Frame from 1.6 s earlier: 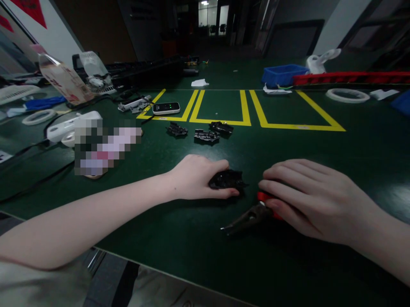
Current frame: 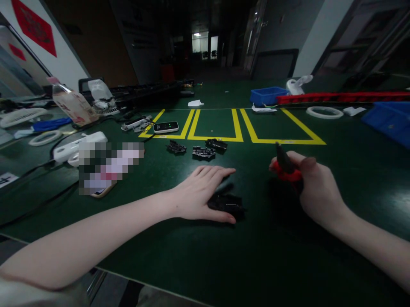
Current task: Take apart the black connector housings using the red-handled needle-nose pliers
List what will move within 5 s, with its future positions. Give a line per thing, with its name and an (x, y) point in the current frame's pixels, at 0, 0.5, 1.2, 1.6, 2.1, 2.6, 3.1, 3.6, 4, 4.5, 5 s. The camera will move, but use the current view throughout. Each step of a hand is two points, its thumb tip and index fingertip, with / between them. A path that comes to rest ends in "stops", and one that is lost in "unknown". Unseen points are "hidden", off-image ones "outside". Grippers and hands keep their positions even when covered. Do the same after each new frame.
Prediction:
red-handled needle-nose pliers: (287, 173) (305, 160) (290, 161) (292, 163) (281, 179) (272, 181) (266, 186) (264, 186) (263, 188) (262, 190) (263, 191)
black connector housing: (226, 204) (226, 204) (221, 214) (226, 211) (225, 195) (218, 193) (219, 194) (219, 195) (219, 195) (218, 197) (219, 200)
left hand: (236, 222)/(236, 170) (222, 246)/(238, 178) (224, 227)/(244, 192) (230, 224)/(237, 200) (229, 205)/(231, 190) (234, 205)/(216, 192) (233, 205)/(214, 192) (233, 206)/(214, 192) (233, 207)/(214, 192) (232, 214)/(207, 198) (230, 220)/(208, 199)
right hand: (307, 154)/(272, 169) (275, 159)/(275, 151) (257, 174)/(263, 149) (271, 172)/(271, 145) (282, 185)/(271, 165) (263, 191)/(265, 177) (257, 199)/(259, 182) (255, 196)/(259, 182) (254, 195)/(259, 184) (263, 183)/(259, 183) (263, 180)/(259, 183)

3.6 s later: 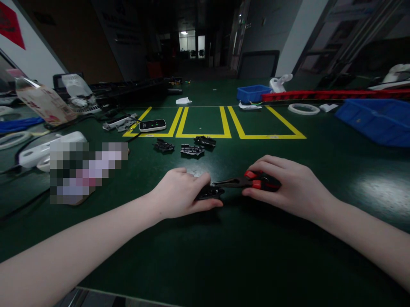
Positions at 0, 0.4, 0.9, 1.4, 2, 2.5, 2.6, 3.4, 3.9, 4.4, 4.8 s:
left hand: (223, 203)/(203, 190) (222, 203)/(203, 189) (222, 210)/(196, 196) (220, 216)/(198, 197) (221, 211)/(198, 195) (217, 221)/(213, 191) (220, 213)/(211, 190) (215, 204)/(218, 187) (211, 200)/(221, 175) (216, 207)/(214, 187) (217, 204)/(201, 185)
right hand: (243, 191)/(247, 177) (243, 190)/(247, 178) (251, 177)/(247, 178) (251, 174)/(247, 178) (248, 173)/(244, 177) (252, 176)/(246, 179) (250, 174)/(246, 178) (249, 172)/(246, 177) (249, 169)/(246, 174) (246, 172)/(245, 176) (236, 192)/(245, 178)

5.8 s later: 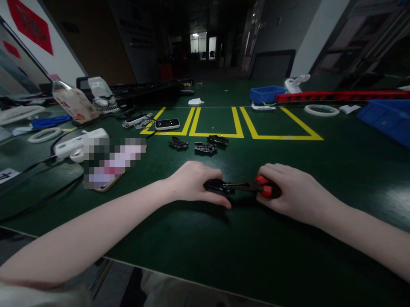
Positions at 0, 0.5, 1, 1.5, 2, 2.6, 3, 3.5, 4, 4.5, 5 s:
black connector housing: (218, 187) (221, 190) (220, 179) (232, 180) (235, 191) (227, 188) (226, 189) stops
left hand: (231, 209)/(215, 188) (233, 212)/(217, 194) (230, 195)/(228, 161) (227, 177)/(227, 160) (232, 188)/(235, 172) (234, 201)/(234, 184) stops

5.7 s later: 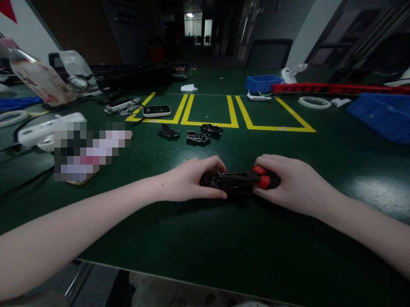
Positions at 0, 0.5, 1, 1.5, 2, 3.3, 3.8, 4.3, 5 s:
red-handled needle-nose pliers: (261, 177) (261, 178) (260, 179) (266, 165) (261, 170) (304, 147) (289, 157) (269, 164) (260, 161)
black connector housing: (217, 181) (217, 180) (217, 180) (218, 177) (227, 177) (220, 184) (220, 185) (213, 173) (201, 171)
left hand: (228, 198)/(226, 178) (228, 196)/(226, 177) (227, 195)/(226, 176) (229, 201)/(212, 171) (222, 173)/(229, 164) (215, 172)/(231, 161) (223, 198)/(232, 176) (223, 193)/(215, 170) (213, 183)/(201, 171)
right hand: (251, 185)/(261, 179) (251, 185)/(260, 179) (253, 185)/(262, 180) (256, 175)/(259, 165) (256, 179)/(256, 162) (309, 159)/(329, 113) (303, 157)/(321, 140) (272, 175)/(280, 152) (259, 175)/(258, 150)

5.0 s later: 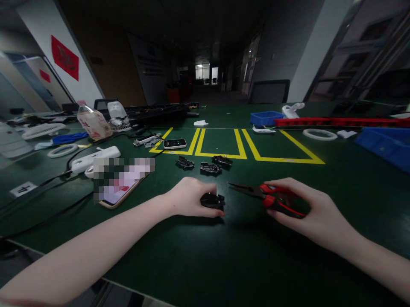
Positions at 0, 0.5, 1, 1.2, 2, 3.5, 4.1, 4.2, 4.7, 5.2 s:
red-handled needle-nose pliers: (267, 195) (263, 198) (264, 198) (262, 199) (262, 200) (264, 203) (264, 202) (265, 203) (266, 202) (263, 206)
black connector housing: (213, 201) (217, 197) (218, 194) (218, 196) (217, 196) (220, 196) (220, 196) (220, 198) (221, 194) (216, 199)
left hand: (225, 215)/(213, 201) (230, 210)/(220, 200) (231, 204)/(228, 201) (231, 208)/(227, 203) (231, 207)/(224, 202) (231, 208)/(222, 199) (229, 211)/(228, 192) (227, 213)/(229, 193) (223, 208)/(231, 180) (220, 210)/(233, 183)
right hand: (268, 209)/(264, 184) (264, 212)/(256, 187) (265, 211)/(258, 188) (264, 213)/(257, 190) (264, 213)/(256, 194) (264, 215)/(259, 197) (268, 215)/(262, 196) (268, 215)/(261, 197) (267, 215)/(262, 197) (267, 221)/(260, 199)

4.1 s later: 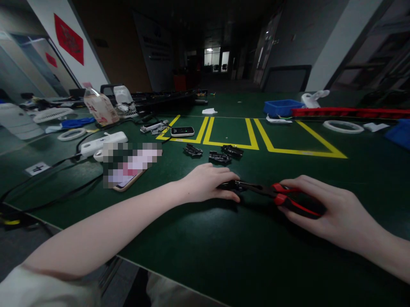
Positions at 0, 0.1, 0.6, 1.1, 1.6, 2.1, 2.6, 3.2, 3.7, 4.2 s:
black connector housing: (231, 186) (231, 188) (232, 184) (227, 188) (227, 187) (229, 185) (229, 188) (229, 192) stops
left hand: (240, 201)/(238, 183) (238, 203)/(240, 183) (234, 197)/(243, 170) (230, 199)/(246, 173) (236, 202)/(237, 177) (236, 193)/(230, 183) (241, 205)/(224, 189) (238, 211)/(225, 193) (238, 211)/(223, 191) (237, 215)/(224, 193)

